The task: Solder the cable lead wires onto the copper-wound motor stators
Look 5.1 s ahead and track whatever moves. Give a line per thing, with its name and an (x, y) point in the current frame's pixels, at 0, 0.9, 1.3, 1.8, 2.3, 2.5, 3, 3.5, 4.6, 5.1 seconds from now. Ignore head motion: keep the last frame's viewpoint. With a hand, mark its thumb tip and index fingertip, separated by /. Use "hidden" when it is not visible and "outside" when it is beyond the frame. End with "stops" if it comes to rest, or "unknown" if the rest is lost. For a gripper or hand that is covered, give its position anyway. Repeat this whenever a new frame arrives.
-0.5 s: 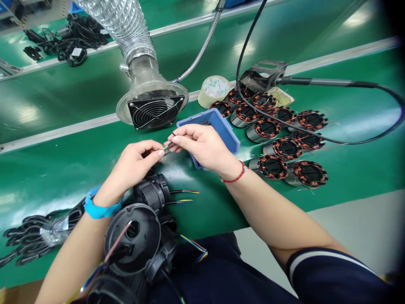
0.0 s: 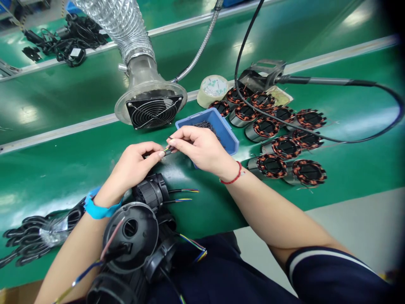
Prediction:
black motor cap with cable leads: (147, 167) (143, 167) (143, 169) (114, 156) stops
black motor cap with cable leads: (151, 191) (151, 191) (151, 191) (152, 196) (138, 198) (141, 194) (148, 176) stops
left hand: (165, 153)/(165, 157) (155, 159)/(158, 159) (149, 154)/(149, 148) (164, 172)/(171, 173) (169, 173)/(167, 172) (165, 162)/(163, 168) (164, 151)/(164, 154) (163, 151)/(162, 156) (161, 148)/(160, 153) (163, 149)/(160, 158)
right hand: (168, 142)/(170, 149) (167, 147)/(166, 150) (162, 150)/(158, 139) (190, 144)/(183, 135) (186, 134)/(182, 136) (188, 134)/(183, 135) (182, 132)/(185, 131) (171, 138)/(175, 138) (167, 147)/(168, 149) (166, 140)/(171, 141)

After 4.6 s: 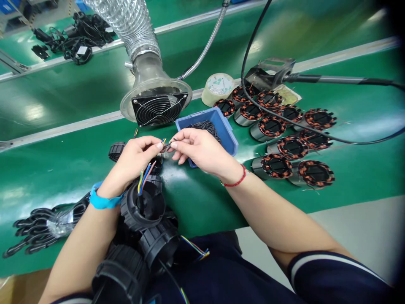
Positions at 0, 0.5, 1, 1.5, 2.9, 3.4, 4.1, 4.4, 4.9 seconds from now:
blue bin of black sleeves: (207, 135) (207, 135) (207, 135) (207, 135) (207, 135) (207, 135) (197, 144) (198, 145) (192, 143)
black motor cap with cable leads: (152, 173) (152, 175) (152, 174) (153, 174) (151, 175) (151, 177) (149, 176) (145, 168) (124, 152)
left hand: (165, 145)/(164, 150) (167, 146)/(164, 155) (169, 148)/(163, 156) (166, 146)/(163, 154) (162, 147)/(164, 151) (160, 153)/(163, 149) (158, 151)/(157, 153) (147, 144)/(147, 146) (162, 162)/(153, 165)
right hand: (171, 144)/(172, 146) (171, 137)/(175, 138) (178, 143)/(177, 146) (172, 145)/(168, 148) (180, 131)/(186, 146) (168, 144)/(165, 145) (165, 145)/(161, 137) (163, 145)/(162, 134) (186, 147)/(180, 141)

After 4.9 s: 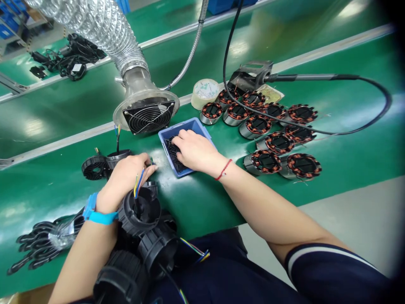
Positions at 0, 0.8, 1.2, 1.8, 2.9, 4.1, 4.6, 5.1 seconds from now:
left hand: (158, 167)/(150, 170) (164, 169)/(159, 171) (165, 167)/(164, 175) (167, 166)/(163, 173) (167, 166)/(164, 174) (161, 161)/(157, 167) (164, 164)/(158, 170) (164, 164)/(159, 170)
right hand: (179, 151)/(174, 145) (176, 140)/(172, 142) (175, 141)/(173, 143) (175, 142)/(173, 145) (172, 150)/(168, 154) (167, 153)/(163, 155) (166, 154)/(163, 153) (163, 150)/(170, 159)

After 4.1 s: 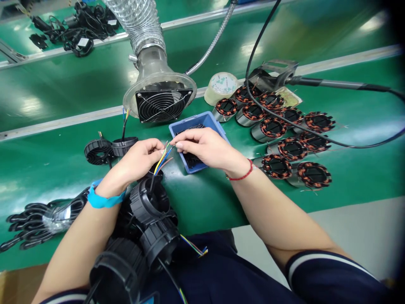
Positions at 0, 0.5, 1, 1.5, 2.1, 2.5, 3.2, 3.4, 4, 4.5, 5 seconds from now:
blue bin of black sleeves: (198, 142) (198, 142) (198, 142) (198, 142) (198, 142) (198, 142) (203, 139) (204, 138) (206, 145) (203, 144) (210, 138)
black motor cap with cable leads: (152, 176) (153, 176) (153, 176) (153, 176) (153, 175) (153, 176) (148, 176) (146, 175) (141, 168) (132, 165) (121, 162)
black motor cap with cable leads: hidden hidden hidden hidden hidden hidden hidden hidden hidden (156, 185) (150, 172)
left hand: (169, 152)/(164, 158) (173, 155)/(165, 161) (173, 156)/(165, 162) (171, 156)/(165, 162) (173, 157)/(165, 163) (175, 158)/(166, 164) (162, 161)/(163, 149) (164, 160)/(161, 145) (146, 145)/(143, 133) (148, 143)/(148, 129) (161, 148)/(162, 151)
right hand: (177, 145)/(172, 146) (176, 145)/(173, 143) (173, 141)/(179, 151) (183, 137)/(180, 136) (180, 136)/(180, 138) (173, 146)/(177, 149) (166, 153)/(164, 159) (165, 154)/(160, 150) (169, 143)/(167, 135) (184, 147)/(182, 140) (187, 138)/(185, 139)

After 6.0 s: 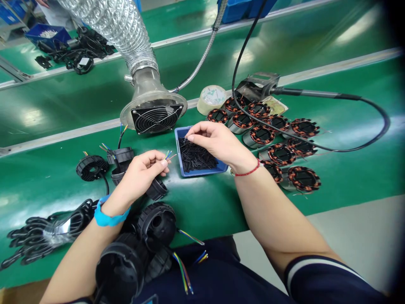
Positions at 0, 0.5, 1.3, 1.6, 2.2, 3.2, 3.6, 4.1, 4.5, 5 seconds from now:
right hand: (186, 138)/(187, 139) (172, 147)/(177, 146) (171, 146)/(176, 146) (172, 145)/(177, 145) (171, 148)/(173, 149) (174, 152)/(171, 149) (169, 148)/(175, 147) (187, 150)/(184, 152) (186, 144)/(183, 147) (175, 150)/(174, 153)

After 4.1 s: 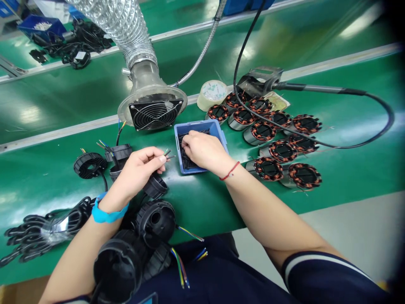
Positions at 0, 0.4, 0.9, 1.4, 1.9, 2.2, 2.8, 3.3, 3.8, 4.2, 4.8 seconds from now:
black motor cap with cable leads: (155, 185) (154, 186) (156, 185) (157, 186) (154, 187) (152, 185) (151, 185) (121, 160) (113, 158) stops
left hand: (168, 157)/(165, 163) (168, 158)/(165, 163) (171, 159)/(167, 166) (173, 161)/(169, 169) (164, 169)/(161, 171) (163, 168)/(160, 171) (162, 169)/(161, 173) (115, 138)/(116, 137) (138, 157)/(135, 149) (140, 154)/(138, 151) (153, 161)/(156, 158)
right hand: (187, 147)/(183, 148) (185, 140)/(183, 144) (174, 147)/(173, 149) (169, 150)/(175, 154) (172, 157)/(171, 158) (171, 161)/(172, 157) (158, 161)/(163, 157) (183, 133)/(182, 124) (185, 149)/(181, 141) (185, 143)/(183, 139) (185, 137)/(182, 137)

